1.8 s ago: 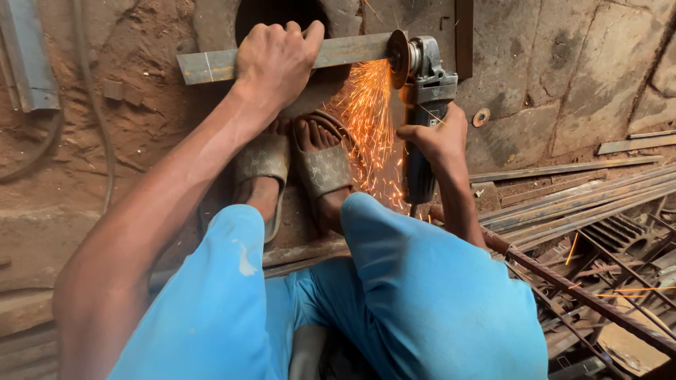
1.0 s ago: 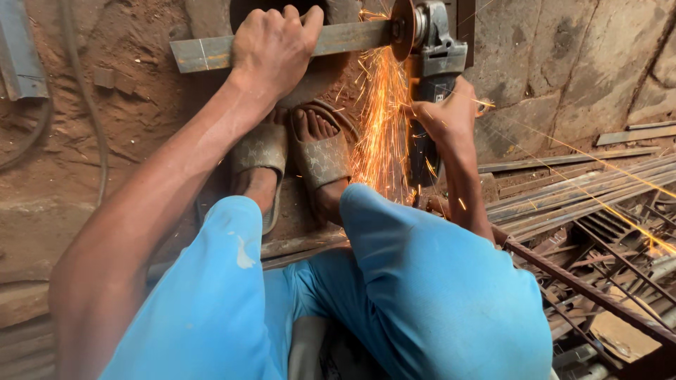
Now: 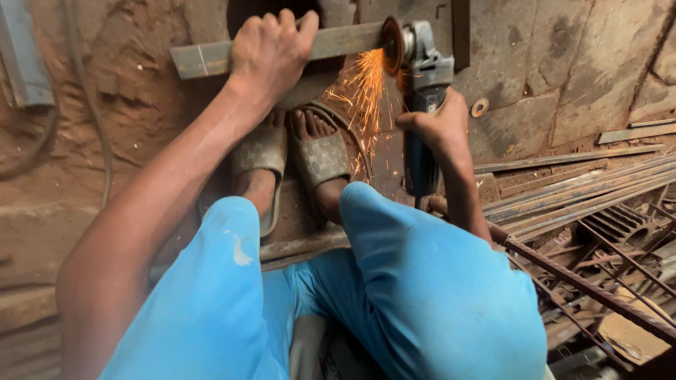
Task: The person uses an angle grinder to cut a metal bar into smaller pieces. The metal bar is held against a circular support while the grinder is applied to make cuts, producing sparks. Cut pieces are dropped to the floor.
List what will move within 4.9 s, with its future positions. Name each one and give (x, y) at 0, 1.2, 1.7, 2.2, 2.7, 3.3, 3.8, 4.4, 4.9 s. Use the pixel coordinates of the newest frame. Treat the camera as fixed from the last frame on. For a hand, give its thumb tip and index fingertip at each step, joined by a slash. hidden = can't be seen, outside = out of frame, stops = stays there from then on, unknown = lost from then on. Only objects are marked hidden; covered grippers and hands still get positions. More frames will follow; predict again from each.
steel angle bar: (290, 49) (287, 33) outside outside (292, 12) (287, 13) (286, 16) (296, 22) (295, 34)
angle grinder: (425, 101) (432, 135) (432, 136) (431, 137) (446, 117) (438, 45) (438, 116) (440, 136) (448, 133)
left hand: (291, 37)/(296, 27) (285, 50)/(296, 23) outside outside (282, 5)/(288, 6) (280, 7)/(284, 12) (283, 1)/(285, 7) (318, 40)/(317, 55) (302, 51)/(287, 1)
right hand: (400, 121)/(413, 102) (413, 148)/(425, 130) (413, 148)/(424, 131) (413, 148)/(422, 132) (425, 129)/(444, 111) (437, 77)/(458, 56) (423, 130)/(445, 108) (422, 144)/(434, 131) (427, 144)/(438, 131)

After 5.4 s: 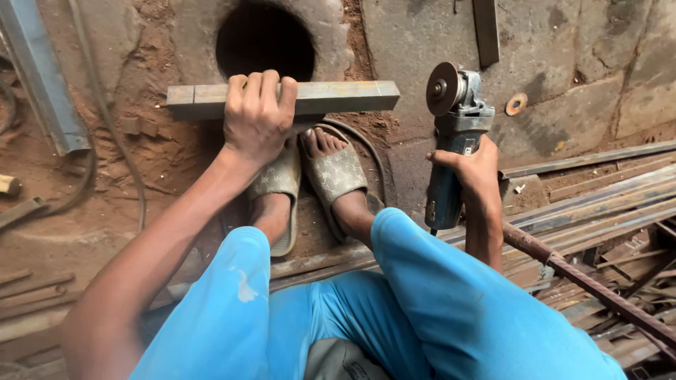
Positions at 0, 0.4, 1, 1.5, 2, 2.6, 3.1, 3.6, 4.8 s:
steel angle bar: (283, 99) (287, 103) (273, 54) (238, 86) (272, 84) (282, 81) stops
angle grinder: (455, 144) (454, 146) (453, 154) (461, 152) (457, 145) (438, 132) (434, 129) stops
left hand: (282, 93)/(283, 84) (276, 101)/(279, 78) (252, 31)/(260, 15) (249, 73)/(246, 66) (273, 93)/(267, 73) (275, 79)/(277, 74) stops
right hand: (434, 157)/(449, 144) (432, 158)/(445, 141) (430, 166)/(446, 152) (437, 160)/(452, 147) (433, 157)/(446, 140) (416, 153)/(433, 126) (412, 151)/(429, 124) stops

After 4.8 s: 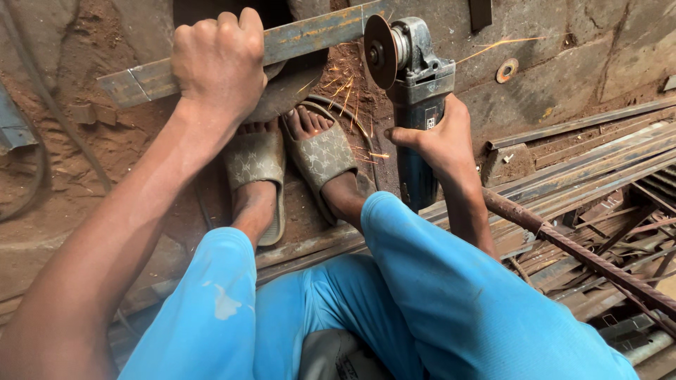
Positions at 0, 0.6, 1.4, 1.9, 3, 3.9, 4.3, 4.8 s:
steel angle bar: (247, 51) (248, 51) (249, 54) (251, 56) (256, 62) stops
angle grinder: (418, 108) (417, 106) (414, 105) (414, 100) (412, 95) (413, 85) stops
left hand: (232, 50)/(239, 50) (239, 44)/(241, 47) (235, 47)/(241, 51) (244, 47)/(245, 49) stops
right hand: (394, 133)/(410, 102) (392, 130)/(408, 102) (389, 128)/(408, 105) (388, 125)/(404, 102) (386, 118)/(401, 96) (382, 111)/(398, 84) (386, 110)/(401, 85) (387, 109)/(406, 85)

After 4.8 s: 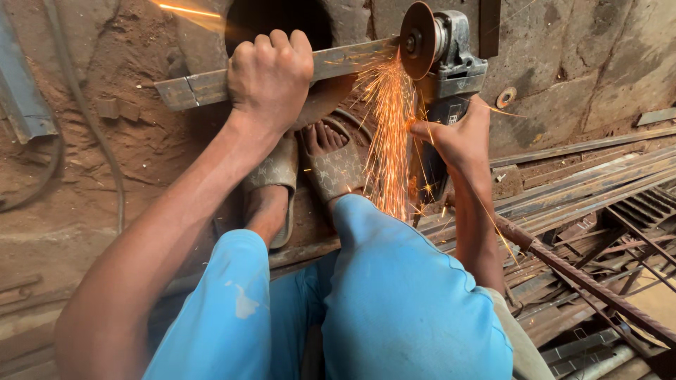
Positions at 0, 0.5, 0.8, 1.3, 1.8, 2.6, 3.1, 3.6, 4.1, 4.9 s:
steel angle bar: (297, 69) (294, 65) (297, 64) (294, 66) (295, 69) (301, 64) (298, 62) (300, 64) (306, 69) (293, 49)
angle grinder: (443, 101) (441, 105) (443, 103) (444, 96) (449, 95) (448, 109) (446, 113) (451, 96) (454, 100) (473, 112)
left hand: (285, 55)/(287, 61) (281, 50)/(285, 59) (282, 50)/(285, 58) (285, 50)/(286, 56) (288, 51)/(287, 59) (282, 47)/(285, 56) (284, 44)/(286, 52) (286, 43)/(288, 54) (296, 48)/(295, 57) (281, 39)/(288, 41)
right hand: (413, 124)/(433, 102) (415, 127)/(434, 106) (415, 125)/(437, 102) (418, 121)/(437, 96) (418, 118)/(436, 99) (418, 132)/(438, 106) (420, 136)/(434, 113) (424, 124)/(464, 95) (423, 122)/(444, 94) (447, 135)/(462, 108)

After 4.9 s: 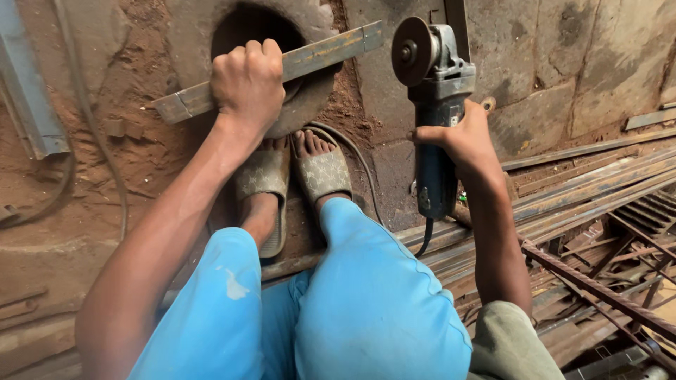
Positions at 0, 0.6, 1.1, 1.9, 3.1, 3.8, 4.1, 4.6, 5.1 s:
steel angle bar: (271, 72) (274, 71) (270, 81) (274, 80) (273, 81) (274, 81) (276, 80) (277, 78) (289, 59)
angle grinder: (437, 111) (421, 104) (425, 102) (419, 111) (419, 113) (414, 119) (415, 117) (415, 117) (427, 129)
left hand: (261, 64)/(266, 65) (256, 65)/(264, 70) (282, 90)/(275, 60) (278, 84)/(274, 55) (276, 84)/(272, 56) (273, 85)/(271, 55) (274, 84)/(272, 56) (274, 81)/(273, 59) (286, 73)/(271, 74)
right hand: (417, 134)/(428, 109) (402, 129)/(417, 105) (405, 128)/(413, 100) (400, 135)/(411, 108) (399, 137)/(414, 112) (395, 140)/(408, 116) (396, 138)/(408, 112) (398, 139)/(407, 116) (407, 150)/(416, 124)

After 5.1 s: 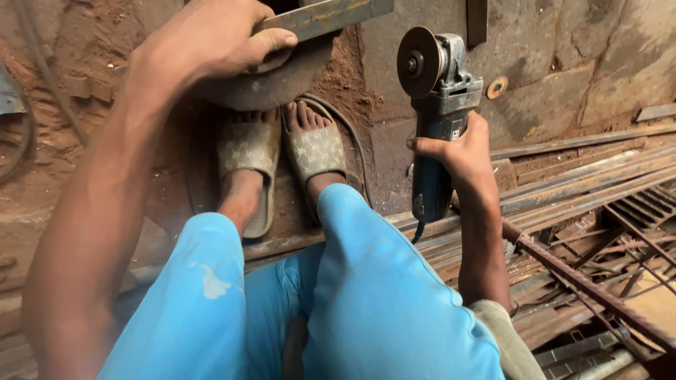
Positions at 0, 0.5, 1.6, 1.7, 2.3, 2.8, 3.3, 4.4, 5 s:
steel angle bar: (290, 24) (272, 31) (267, 39) (269, 37) (268, 38) (269, 39) (271, 37) (258, 41) (174, 63)
angle grinder: (438, 122) (440, 93) (431, 86) (432, 85) (431, 87) (429, 89) (429, 91) (431, 91) (431, 85)
left hand: (286, 41)/(269, 40) (281, 56)/(264, 14) (275, 47)/(262, 35) (276, 46)/(262, 34) (261, 44)/(260, 40) (261, 34)/(263, 40) (257, 36)/(264, 40) (259, 40)/(259, 51) (259, 46)/(262, 55)
right hand: (414, 143)/(427, 115) (412, 119)/(428, 90) (405, 111)/(423, 84) (404, 112)/(421, 82) (405, 113)/(422, 87) (404, 114)/(422, 88) (404, 116)/(423, 92) (406, 115)/(426, 92) (406, 108)/(427, 85)

